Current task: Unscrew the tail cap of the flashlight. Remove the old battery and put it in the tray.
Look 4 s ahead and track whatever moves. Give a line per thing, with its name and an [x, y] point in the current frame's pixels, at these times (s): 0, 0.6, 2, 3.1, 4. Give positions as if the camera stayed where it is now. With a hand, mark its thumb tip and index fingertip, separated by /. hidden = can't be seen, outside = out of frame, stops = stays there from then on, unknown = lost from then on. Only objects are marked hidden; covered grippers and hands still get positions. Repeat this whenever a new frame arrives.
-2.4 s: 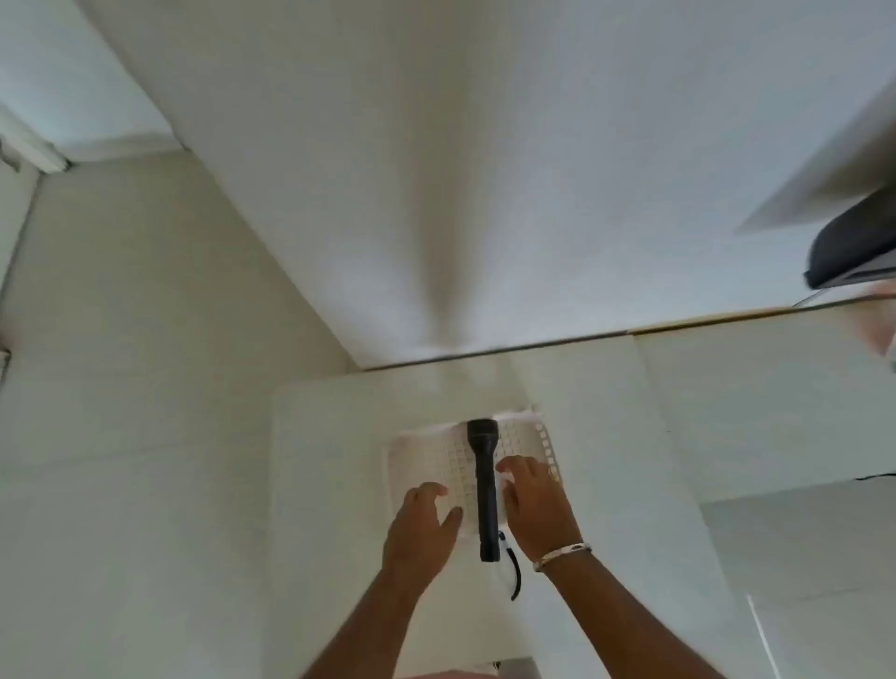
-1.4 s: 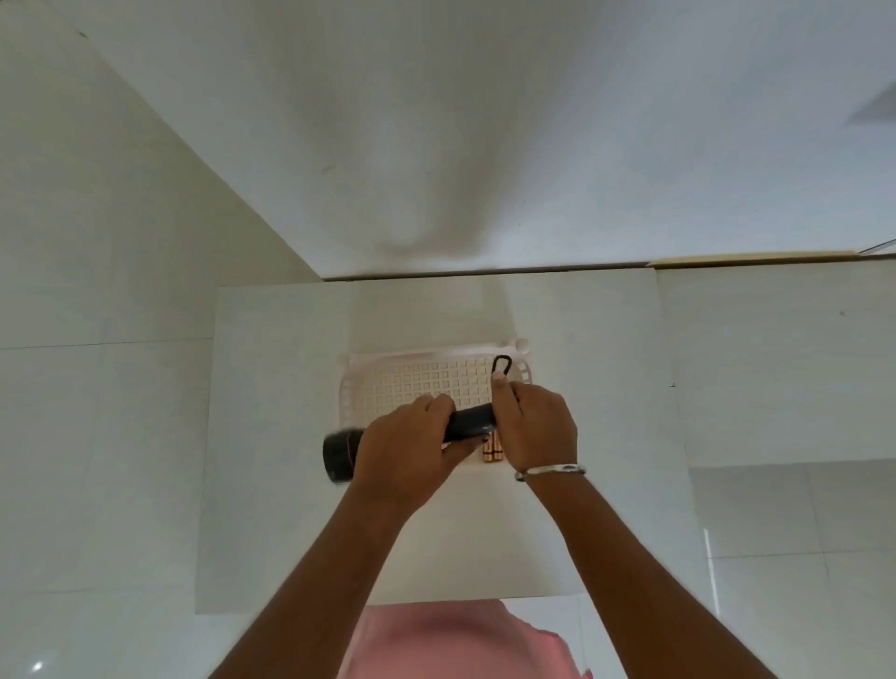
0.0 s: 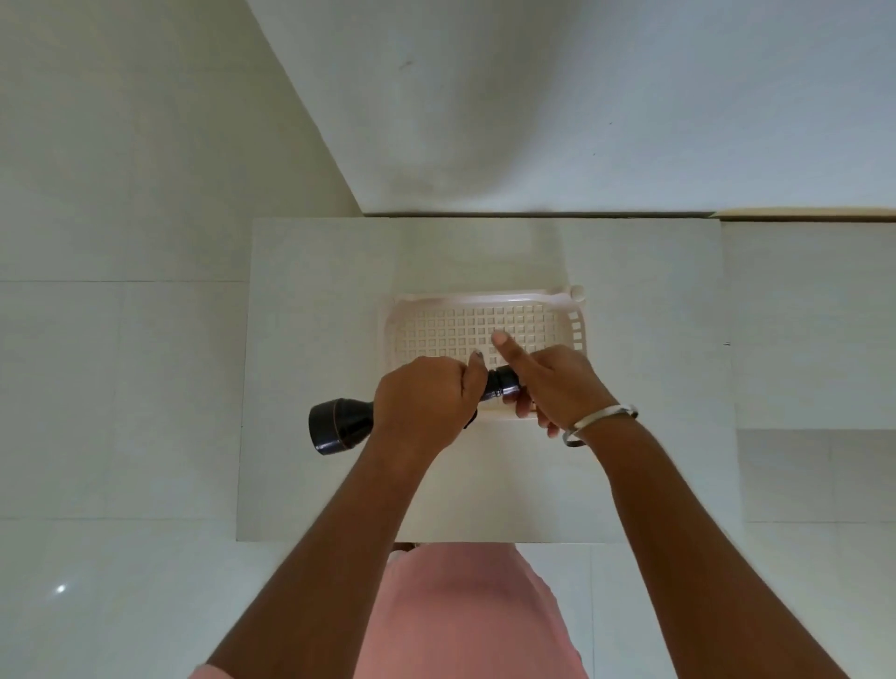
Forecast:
black flashlight: [413, 406] [406, 408] [465, 480] [453, 392] [417, 361]
black tail cap: [512, 379] [500, 384] [511, 334] stops
left hand: [477, 348]/[461, 399] [467, 354]/[454, 403] [493, 407]/[490, 422] [486, 394]/[476, 376] [457, 364]/[450, 353]
right hand: [494, 340]/[505, 390] [491, 371]/[489, 393] [472, 366]/[477, 376] [494, 356]/[480, 364] [480, 368]/[467, 368]

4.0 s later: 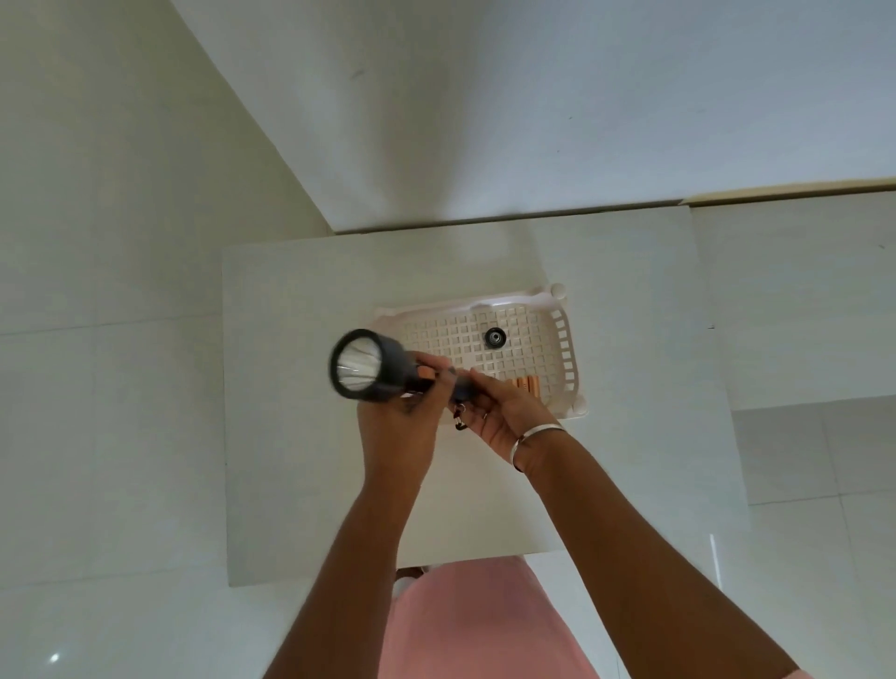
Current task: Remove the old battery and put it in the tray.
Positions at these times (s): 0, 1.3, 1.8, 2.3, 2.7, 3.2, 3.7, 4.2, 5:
black flashlight: [400, 375] [404, 384] [413, 396] [352, 380] [354, 382] [362, 375] [457, 380] [411, 379] [416, 391]
left hand: [442, 373]/[433, 363] [436, 366]/[418, 359] [456, 388]/[427, 368] [364, 355]/[358, 359] [365, 356]/[361, 358] [390, 355]/[381, 354] [473, 370]/[458, 359] [445, 371]/[428, 358] [451, 377]/[441, 370]
right hand: [467, 376]/[454, 377] [471, 358]/[446, 366] [473, 353]/[443, 361] [452, 367]/[445, 375] [457, 370]/[453, 370] [464, 375]/[457, 372] [469, 384]/[464, 378] [453, 359]/[434, 364] [469, 354]/[438, 363]

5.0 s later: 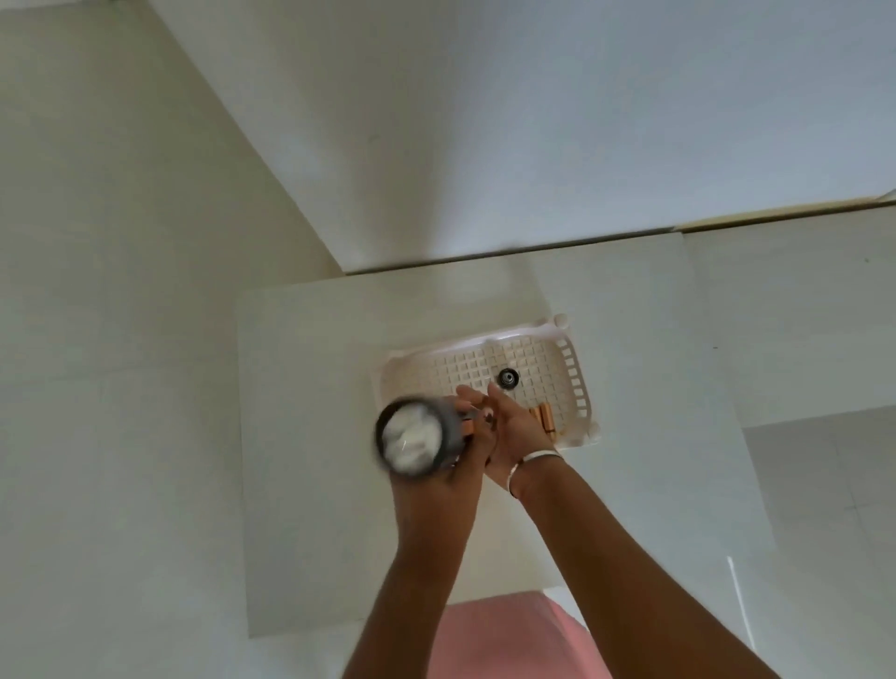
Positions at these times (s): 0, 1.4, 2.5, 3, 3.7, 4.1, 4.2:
black flashlight: [438, 428] [405, 439] [365, 435] [423, 423] [425, 453] [366, 425] [359, 427]
left hand: [472, 413]/[461, 406] [451, 422]/[441, 406] [373, 414]/[369, 415] [463, 412]/[448, 402] [465, 412]/[452, 404] [387, 403]/[381, 400] [376, 405]/[374, 405]
right hand: [484, 387]/[454, 398] [467, 388]/[437, 400] [468, 400]/[461, 403] [467, 400]/[446, 408] [469, 401]/[450, 402] [473, 406]/[458, 407] [471, 410]/[461, 405]

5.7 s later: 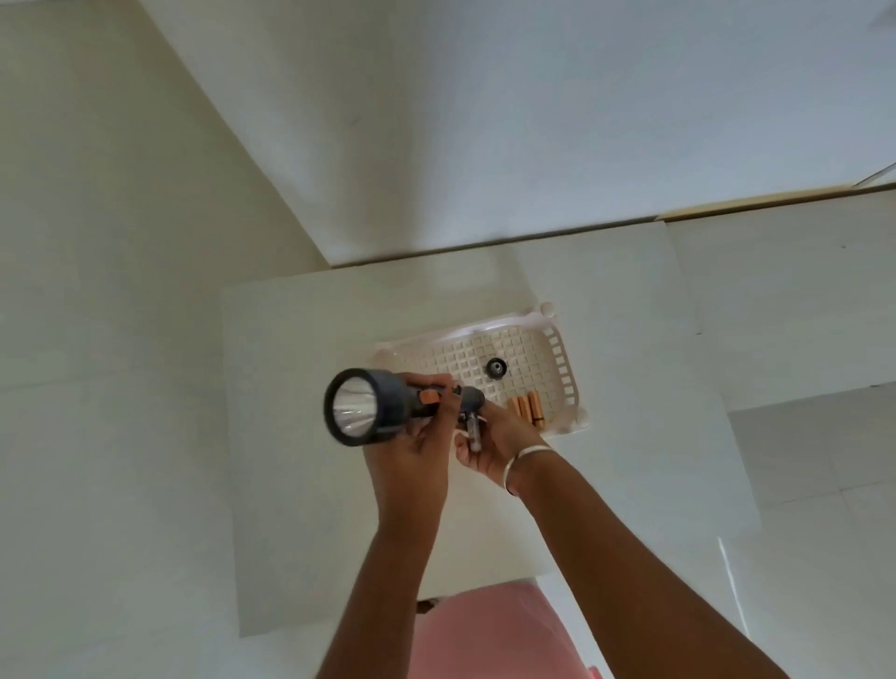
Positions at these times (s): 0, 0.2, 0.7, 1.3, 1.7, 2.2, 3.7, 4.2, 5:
black flashlight: [403, 403] [385, 403] [332, 417] [374, 413] [391, 429] [343, 422] [355, 398] [353, 402] [348, 412]
white battery: [473, 433] [472, 430] [512, 413] [472, 436] [465, 437] [467, 425] [494, 437] [501, 436] [491, 403]
white battery: hidden hidden [501, 398] [464, 434] [454, 440] [456, 422] [484, 440] [494, 440] [481, 406]
left hand: [447, 390]/[430, 379] [426, 388]/[407, 381] [352, 391]/[341, 389] [418, 399]/[405, 393] [449, 410]/[428, 393] [345, 396]/[343, 402] [378, 381]/[365, 381] [377, 383]/[363, 384] [368, 388]/[355, 401]
right hand: [466, 401]/[448, 412] [469, 387]/[452, 404] [498, 376]/[494, 379] [457, 397]/[443, 405] [451, 393]/[433, 403] [445, 396]/[434, 388] [462, 415]/[457, 420] [459, 419]/[462, 413] [463, 426]/[462, 411]

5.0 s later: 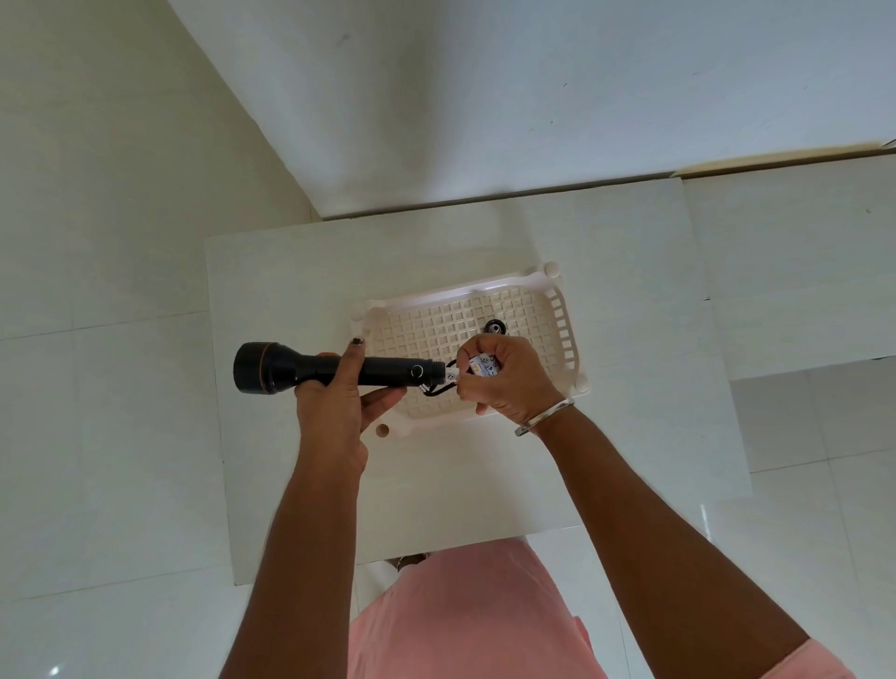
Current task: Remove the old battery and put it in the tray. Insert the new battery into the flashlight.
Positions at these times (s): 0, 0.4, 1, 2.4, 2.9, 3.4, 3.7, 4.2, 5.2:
black flashlight: [340, 370] [341, 365] [238, 383] [345, 399] [348, 381] [354, 389] [373, 385] [397, 374] [362, 356]
white battery: [489, 364] [486, 397] [496, 384] [423, 391] [426, 397] [439, 401] stops
white battery: [479, 367] [480, 403] [486, 382] hidden [426, 402] stops
white battery: [452, 372] [461, 368] [466, 367] hidden hidden [417, 405] stops
orange battery: [511, 375] [511, 375] [511, 375] [511, 375] [511, 375] [511, 375] [511, 375] [503, 365] [482, 340]
left hand: [360, 345]/[347, 358] [365, 340]/[347, 346] [273, 354]/[252, 363] [342, 368]/[358, 373] [340, 347]/[368, 356] [378, 359]/[354, 382] [397, 356]/[363, 382] [421, 352]/[384, 370] [380, 333]/[380, 343]
right hand: [459, 387]/[459, 371] [448, 377]/[443, 374] [472, 356]/[466, 356] [413, 405]/[414, 372] [405, 408]/[414, 375] [452, 379]/[439, 375] [464, 396]/[457, 379] [491, 383]/[485, 368] [482, 340]/[489, 324]

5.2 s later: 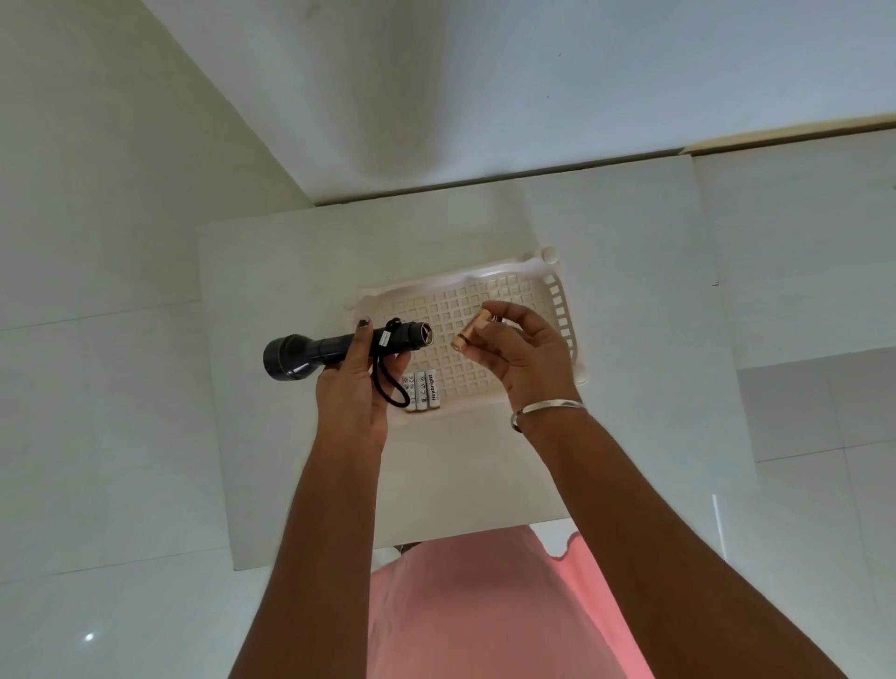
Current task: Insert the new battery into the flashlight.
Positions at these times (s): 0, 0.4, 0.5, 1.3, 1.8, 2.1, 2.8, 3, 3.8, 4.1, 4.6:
black flashlight: [350, 347] [341, 349] [338, 352] [346, 362] [360, 356] [357, 356] [344, 359] [350, 359] [346, 366] [350, 367] [364, 362]
orange battery: [472, 330] [440, 322] [435, 325] [430, 337] hidden hidden hidden hidden hidden hidden hidden
orange battery: hidden hidden hidden hidden hidden hidden [462, 358] [468, 344] [461, 353] [464, 360] [471, 339]
left hand: [368, 323]/[369, 334] [361, 325]/[363, 331] [359, 327]/[361, 332] [370, 337]/[371, 339] [378, 331]/[383, 335] [379, 331]/[381, 336] [371, 334]/[373, 336] [376, 336]/[374, 339] [376, 344]/[370, 344] [379, 347]/[373, 349] [388, 340]/[388, 344]
right hand: [472, 330]/[480, 314] [444, 327]/[458, 312] [440, 329]/[454, 315] [433, 341]/[440, 337] [514, 360]/[522, 350] [521, 358]/[526, 348] [466, 348]/[463, 332] [473, 343]/[480, 329] [461, 357]/[484, 359] [462, 362]/[482, 361] [482, 338]/[500, 336]

